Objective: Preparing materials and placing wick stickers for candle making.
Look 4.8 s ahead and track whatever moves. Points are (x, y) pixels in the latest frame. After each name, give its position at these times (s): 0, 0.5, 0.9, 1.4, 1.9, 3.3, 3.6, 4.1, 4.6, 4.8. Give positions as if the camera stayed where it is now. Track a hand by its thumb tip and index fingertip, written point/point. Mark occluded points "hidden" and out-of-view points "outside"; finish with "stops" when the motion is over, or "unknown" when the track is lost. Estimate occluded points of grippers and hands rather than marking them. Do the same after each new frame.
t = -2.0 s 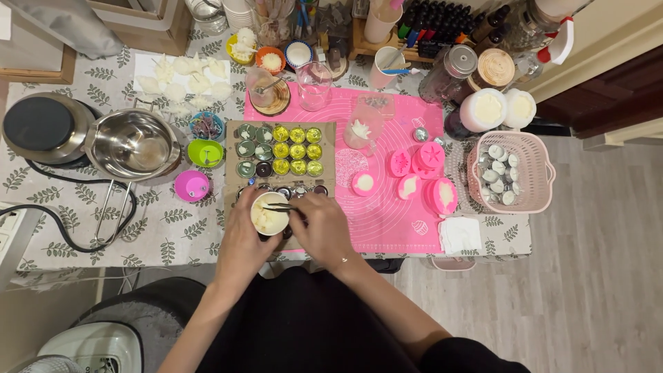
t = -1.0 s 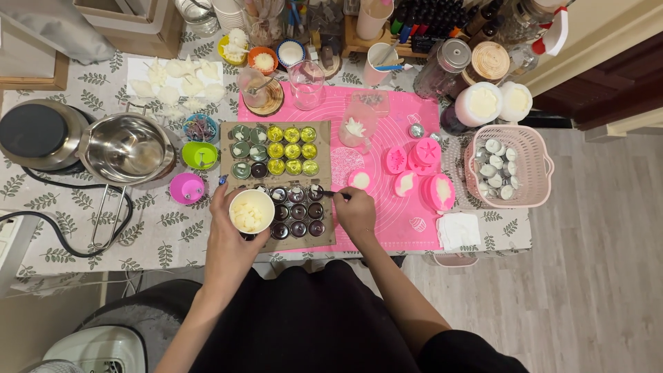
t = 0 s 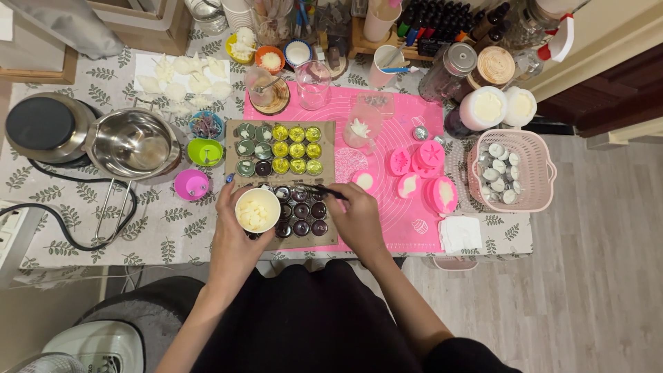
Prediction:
paper cup of wax flakes: (258, 210) (271, 213) (274, 213) (284, 216) (269, 212) (278, 220) (279, 219) (254, 218) stops
black tweezers: (327, 191) (281, 211) (290, 208) (291, 212) (322, 210) (282, 214) (284, 214) (315, 204) (314, 215) (316, 214)
left hand: (274, 226)/(228, 182) (279, 232)/(252, 187) (282, 232)/(256, 187) (291, 234)/(274, 190) (278, 230)/(255, 190) (290, 239)/(264, 196) (288, 235)/(266, 196) (269, 235)/(234, 194) (265, 235)/(218, 194) (266, 234)/(220, 193)
right hand: (326, 199)/(326, 190) (290, 217)/(292, 216) (300, 215)/(300, 208) (299, 220)/(304, 217) (328, 218)/(330, 213) (291, 224)/(293, 222) (292, 223)/(296, 223) (319, 213)/(320, 207) (319, 220)/(321, 216) (322, 219)/(325, 214)

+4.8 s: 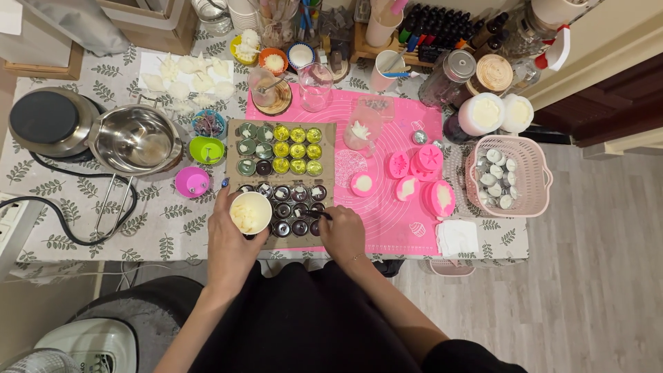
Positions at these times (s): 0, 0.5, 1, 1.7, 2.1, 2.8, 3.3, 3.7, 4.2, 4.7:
paper cup of wax flakes: (251, 213) (263, 215) (259, 215) (229, 216) (228, 216) (237, 216) (243, 218) (229, 218) (218, 222) (221, 222)
black tweezers: (317, 213) (276, 215) (269, 211) (299, 209) (306, 205) (293, 197) (245, 211) (265, 202) (288, 206) (285, 207)
left hand: (266, 231)/(223, 187) (275, 231)/(240, 188) (273, 232)/(238, 189) (248, 232)/(197, 191) (247, 231)/(196, 191) (255, 232)/(205, 190) (261, 236)/(217, 191) (247, 234)/(199, 194) (239, 236)/(183, 197) (241, 236)/(185, 197)
right hand: (323, 219)/(325, 214) (289, 223)/(289, 212) (283, 219)/(282, 208) (303, 214)/(305, 208) (309, 209)/(310, 205) (294, 205)/(294, 195) (256, 222)/(251, 209) (276, 210)/(275, 200) (291, 209)/(293, 204) (289, 211)/(290, 205)

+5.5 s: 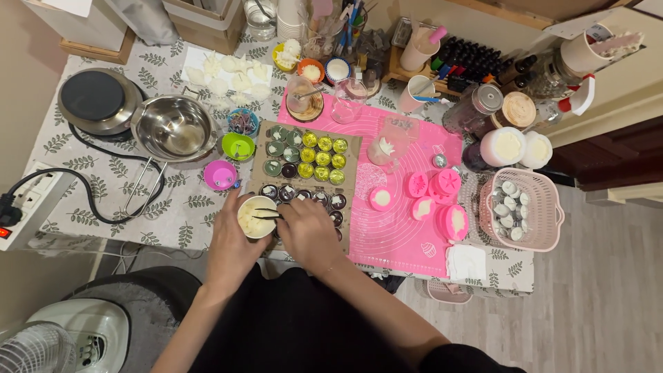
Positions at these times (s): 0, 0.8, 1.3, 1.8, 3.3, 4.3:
paper cup of wax flakes: (257, 218) (261, 219) (262, 220) (241, 215) (231, 219) (249, 222)
black tweezers: (267, 213) (269, 214) (267, 218) (297, 208) (299, 203) (263, 219)
left hand: (269, 236)/(234, 188) (271, 236)/(241, 191) (271, 240)/(246, 193) (255, 232)/(220, 190) (246, 235)/(200, 195) (260, 236)/(228, 194)
right hand: (280, 222)/(282, 212) (277, 219)/(280, 214) (273, 220)/(278, 216) (298, 211)/(299, 207) (299, 209)/(301, 202) (272, 223)/(272, 216)

